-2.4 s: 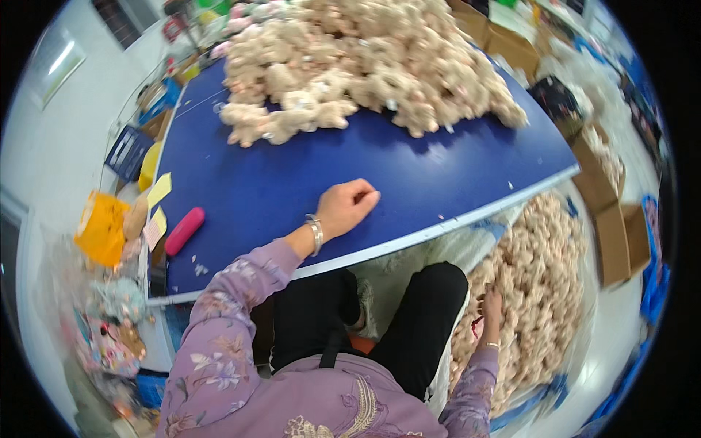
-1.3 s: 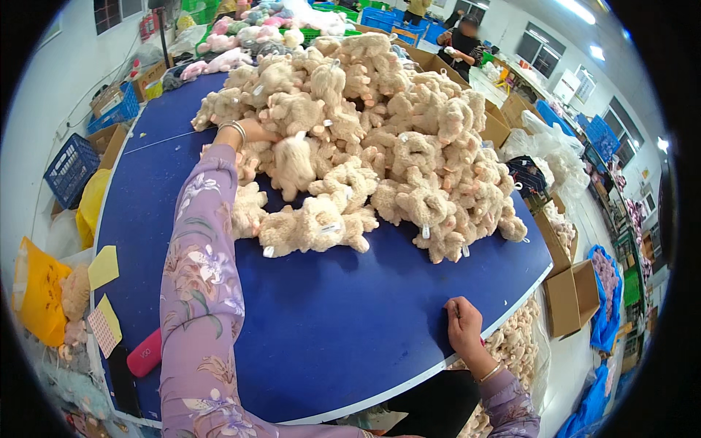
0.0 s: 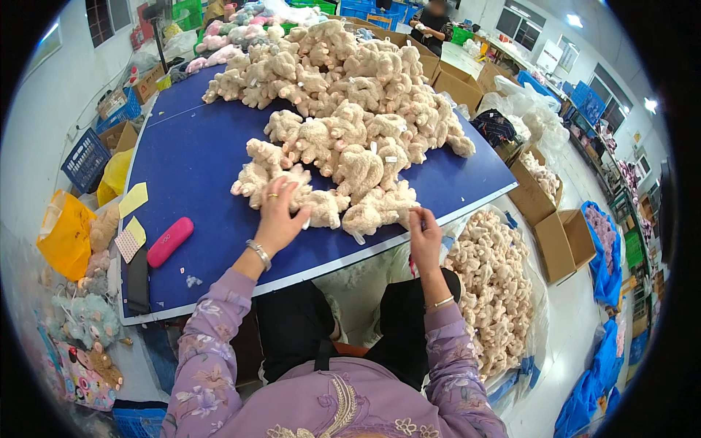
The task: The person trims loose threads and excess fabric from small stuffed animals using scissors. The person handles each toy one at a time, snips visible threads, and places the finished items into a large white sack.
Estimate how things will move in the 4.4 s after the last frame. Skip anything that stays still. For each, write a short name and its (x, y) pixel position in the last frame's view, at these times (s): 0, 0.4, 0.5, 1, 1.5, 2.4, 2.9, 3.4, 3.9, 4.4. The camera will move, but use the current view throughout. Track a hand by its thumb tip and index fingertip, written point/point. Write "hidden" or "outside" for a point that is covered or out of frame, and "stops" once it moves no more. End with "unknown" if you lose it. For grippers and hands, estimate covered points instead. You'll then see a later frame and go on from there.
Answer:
thread snips with pink cord: (417, 235) (409, 234) (406, 234) (391, 232) (407, 234) (430, 228) (421, 222) (429, 237) (380, 223) (356, 232)
beige plush bunny: (370, 214) (365, 210) (360, 210) (362, 220) (359, 229) (569, 311) hidden hidden hidden hidden
beige plush bunny: (401, 201) (401, 201) (401, 201) (401, 201) (401, 201) (401, 201) (374, 238) (396, 224) (537, 284) hidden
left hand: (305, 209)/(294, 185) (319, 204)/(309, 180) (323, 208)/(316, 185) (338, 221)/(355, 213) (351, 240)/(358, 226) (353, 241)/(354, 240) (356, 242)/(358, 211) (337, 214)/(350, 212) (296, 183)/(307, 186) (332, 205)/(328, 183)
right hand: (411, 214)/(411, 213) (359, 229)/(379, 198) (359, 224)/(377, 201) (375, 230)/(375, 205) (392, 235)/(391, 220) (412, 220)/(425, 210) (402, 219)/(400, 232) (440, 211)/(430, 223) (337, 217)/(350, 200) (341, 233)/(346, 219)

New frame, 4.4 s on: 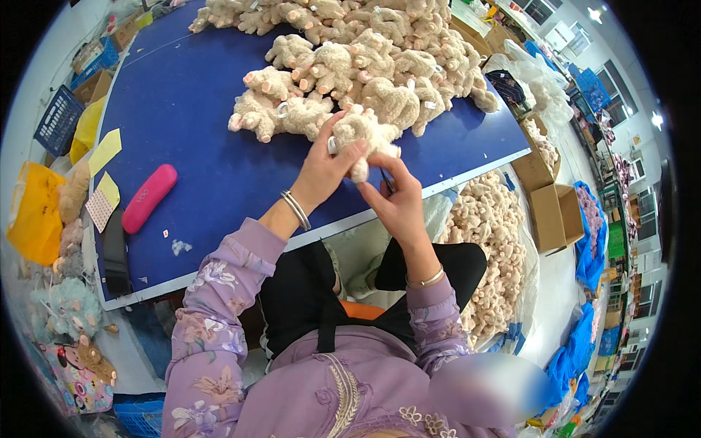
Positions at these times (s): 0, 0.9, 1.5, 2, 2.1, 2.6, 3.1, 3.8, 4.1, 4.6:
thread snips with pink cord: (387, 181) (428, 163) (419, 171) (465, 163) (539, 197) (414, 123) (393, 155) (408, 154) (537, 174) (442, 126)
beige plush bunny: (363, 138) (371, 166) (367, 165) (405, 159) (511, 139) hidden hidden hidden hidden hidden
beige plush bunny: (390, 103) (390, 103) (390, 103) (390, 103) (390, 103) (389, 104) (341, 114) (359, 129) (594, 127) hidden
left hand: (362, 146)/(353, 118) (348, 152)/(358, 135) (352, 147)/(358, 140) (351, 138)/(359, 136) (334, 127)/(345, 127) (342, 128)/(351, 131) (359, 141)/(362, 131) (351, 132)/(363, 150) (328, 116)/(352, 147) (337, 122)/(352, 148)
right hand: (368, 180)/(376, 164) (418, 155)/(401, 162) (393, 168)/(389, 155) (440, 152)/(442, 151) (547, 174)/(534, 169) (392, 124)/(403, 122) (374, 156)/(367, 148) (384, 148)/(387, 150) (568, 162)/(556, 142) (426, 124)/(420, 126)

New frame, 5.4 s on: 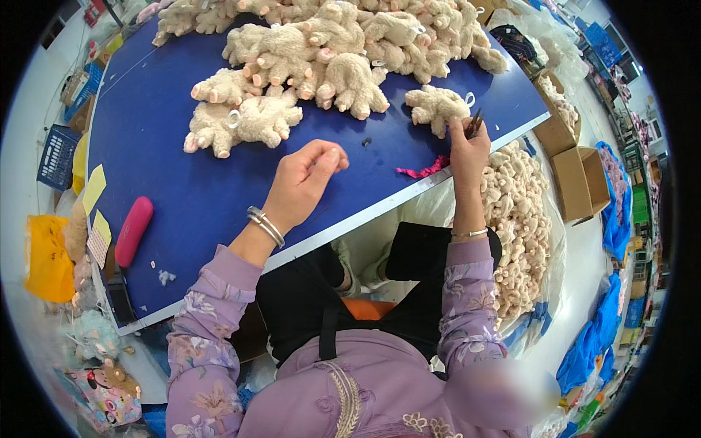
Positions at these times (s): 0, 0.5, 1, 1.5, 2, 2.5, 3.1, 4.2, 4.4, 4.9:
thread snips with pink cord: (473, 126) (474, 130) (423, 145) (449, 153) (429, 164) (460, 152) (402, 161) (426, 160) (414, 151) (432, 165)
beige plush bunny: (437, 107) (442, 114) (398, 146) (355, 118) (367, 130) (397, 127) hidden hidden hidden hidden
beige plush bunny: (269, 117) (269, 117) (269, 117) (269, 117) (269, 117) (269, 117) (331, 131) (359, 138) (365, 145) (378, 154)
left hand: (334, 154)/(344, 160) (330, 118)/(349, 126) (394, 184)/(383, 128) (334, 115)/(357, 112) (375, 160)/(382, 142) (365, 131)/(358, 107) (327, 135)/(319, 95) (341, 133)/(355, 116) (349, 136)/(362, 120) (357, 146)/(362, 136)
right hand: (455, 116)/(460, 128) (457, 119)/(458, 123) (393, 140)/(392, 129) (432, 148)/(420, 153) (407, 152)/(412, 154) (441, 142)/(437, 148) (374, 163)/(379, 151) (386, 157)/(402, 147) (378, 152)/(393, 134) (405, 158)/(405, 148)

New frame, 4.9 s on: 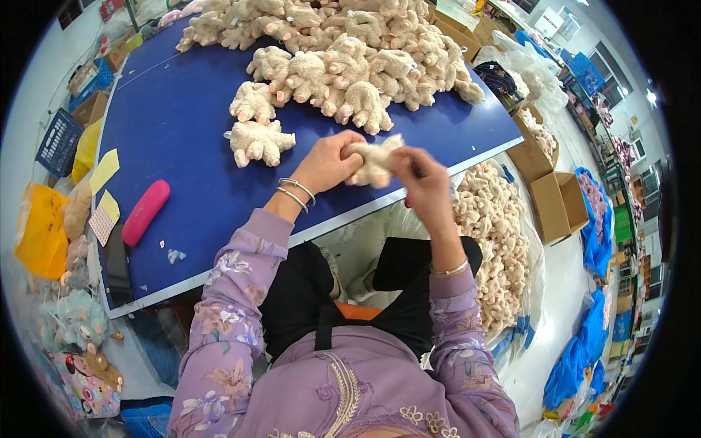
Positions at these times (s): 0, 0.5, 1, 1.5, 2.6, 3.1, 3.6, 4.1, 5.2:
thread snips with pink cord: (417, 169) (422, 168) (392, 170) (391, 176) (398, 158) (363, 178) (381, 167) (523, 179) (382, 155)
beige plush bunny: (375, 161) (573, 295) hidden hidden hidden hidden hidden hidden hidden
beige plush bunny: (260, 142) (296, 146) (340, 157) (341, 166) hidden hidden hidden hidden hidden
beige plush bunny: (253, 103) (253, 103) (253, 103) (253, 103) (353, 138) (348, 137) (341, 132) (475, 109) hidden
beige plush bunny: (364, 107) (364, 107) (364, 107) (364, 107) (364, 107) (364, 107) (364, 107) (364, 107) (337, 124)
left hand: (357, 154)/(361, 148) (289, 137)/(284, 114) (335, 138)/(335, 128) (336, 132)/(339, 132) (343, 147)/(342, 128) (347, 140)/(352, 146) (335, 129)/(350, 128) (335, 122)/(351, 129) (334, 125)/(340, 128)
right hand: (397, 163)/(397, 156) (402, 165)/(397, 161) (362, 168)/(368, 160) (374, 166)/(376, 158) (372, 156)/(382, 143) (360, 175)/(349, 166) (355, 160)/(369, 154) (515, 146)/(507, 135) (350, 160)/(365, 139)

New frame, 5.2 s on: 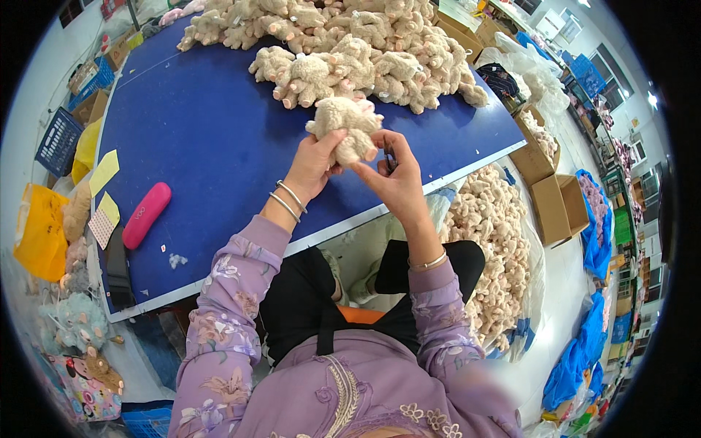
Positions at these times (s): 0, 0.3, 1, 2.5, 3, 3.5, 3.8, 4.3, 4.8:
thread snips with pink cord: (390, 160) (388, 157) (354, 168) (392, 144) (395, 155) (401, 150) (393, 154) (406, 159) (420, 164)
beige plush bunny: hidden hidden hidden hidden (365, 116) (384, 127) (371, 130) (367, 141) (378, 159)
beige plush bunny: hidden hidden hidden hidden (277, 113) (277, 128) stops
left hand: (342, 129)/(347, 131) (339, 131)/(346, 133) (329, 126)/(332, 125) (353, 67)/(334, 37) (338, 135)/(329, 111) (370, 168)/(374, 140) (374, 164)/(373, 151) (355, 129)/(369, 130) (384, 176)/(387, 168)
right hand: (357, 164)/(373, 143) (360, 155)/(372, 142) (331, 165)/(345, 154) (385, 147)/(385, 156) (387, 151)/(388, 159) (387, 143)/(400, 131) (375, 147)/(382, 136) (387, 172)/(380, 157) (402, 158)/(402, 153)

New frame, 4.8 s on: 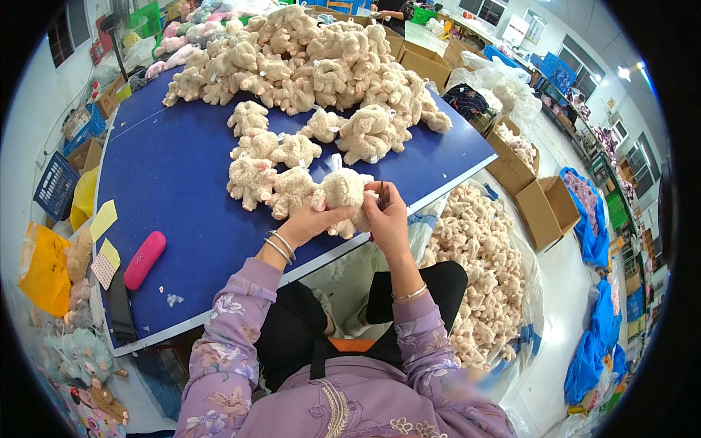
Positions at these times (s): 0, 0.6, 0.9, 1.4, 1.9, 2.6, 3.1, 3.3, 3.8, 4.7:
thread snips with pink cord: (383, 197) (415, 190) (410, 189) (394, 189) (385, 192) (435, 195) (368, 208) (378, 205) (374, 204) (351, 222)
beige plush bunny: (344, 198) (344, 184) (342, 184) (347, 192) (346, 196) (575, 278) hidden hidden hidden hidden
beige plush bunny: (291, 192) (291, 192) (291, 192) (291, 192) (291, 192) (300, 191) (330, 201) (334, 205) (338, 207) hidden
beige plush bunny: (251, 181) (251, 181) (251, 181) (251, 181) (251, 181) (251, 181) (251, 181) (251, 181) (251, 181) (320, 201)
left hand: (351, 212)/(354, 205) (331, 183)/(342, 176) (328, 185)/(341, 178) (341, 192)/(350, 185) (333, 188)/(350, 198) (304, 180)/(287, 161) (326, 186)/(321, 176) (331, 190)/(327, 179) (336, 193)/(327, 180) (333, 190)/(320, 177)
right hand: (366, 194)/(366, 189) (406, 181)/(388, 181) (394, 182)/(382, 179) (378, 185)/(375, 205) (367, 191)/(360, 199) (425, 183)/(415, 180) (350, 209)/(350, 203) (356, 202)/(358, 191) (358, 199)/(357, 209) (324, 227)/(333, 206)

